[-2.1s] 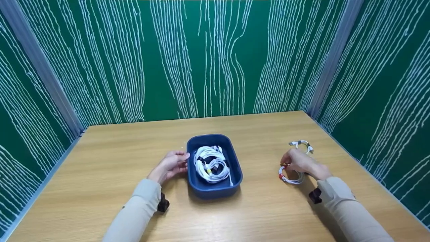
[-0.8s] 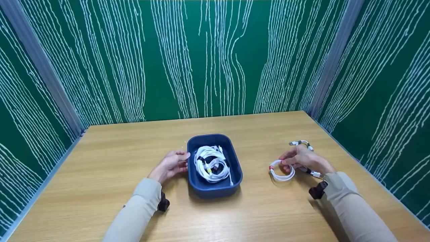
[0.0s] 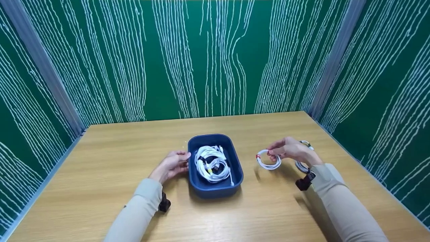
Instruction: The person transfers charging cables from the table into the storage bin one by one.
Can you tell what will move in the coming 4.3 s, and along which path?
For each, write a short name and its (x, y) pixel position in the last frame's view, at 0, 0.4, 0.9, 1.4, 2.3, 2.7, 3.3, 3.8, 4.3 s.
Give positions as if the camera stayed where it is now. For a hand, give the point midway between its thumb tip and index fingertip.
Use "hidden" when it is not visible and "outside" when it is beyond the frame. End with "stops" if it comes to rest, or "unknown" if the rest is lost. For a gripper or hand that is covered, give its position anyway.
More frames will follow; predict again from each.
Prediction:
white coiled cable with red ties: (269, 159) (263, 157) (257, 154) (248, 153) (236, 152) (230, 152) (225, 155) (224, 166) (224, 166)
right hand: (277, 151) (271, 148) (265, 145) (257, 144) (245, 143) (239, 143) (233, 145) (230, 140) (258, 132)

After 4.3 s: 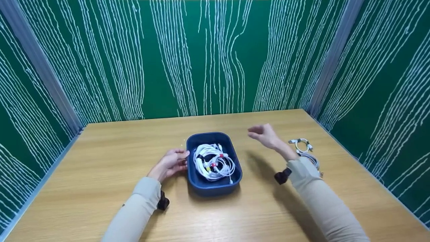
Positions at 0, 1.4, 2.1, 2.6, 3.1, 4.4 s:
grey coiled cable with black ties: (308, 161) (308, 161) (306, 163) (304, 164) (298, 163) (278, 152)
right hand: (257, 131) (319, 156) (318, 158) (317, 157) (311, 156) (292, 147)

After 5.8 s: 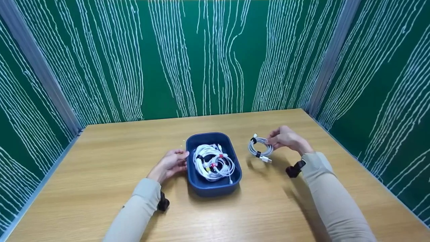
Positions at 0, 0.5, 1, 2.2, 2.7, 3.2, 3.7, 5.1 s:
grey coiled cable with black ties: (261, 147) (253, 146) (247, 145) (229, 147) (223, 148) (214, 161) stops
right hand: (275, 141) (268, 139) (261, 139) (242, 140) (236, 141) (248, 127) (293, 123) (308, 142)

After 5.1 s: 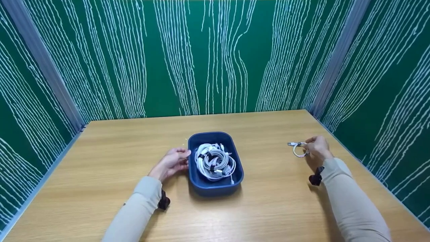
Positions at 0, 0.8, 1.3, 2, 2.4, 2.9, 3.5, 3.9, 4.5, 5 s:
short white looped cable: (300, 149) (299, 152) (293, 150) (284, 146) (276, 144) (267, 142) (258, 140) (251, 138) (240, 137) (232, 137)
right hand: (313, 144) (312, 146) (307, 144) (296, 139) (288, 137) (279, 135) (270, 133) (263, 131) (251, 130) (244, 129)

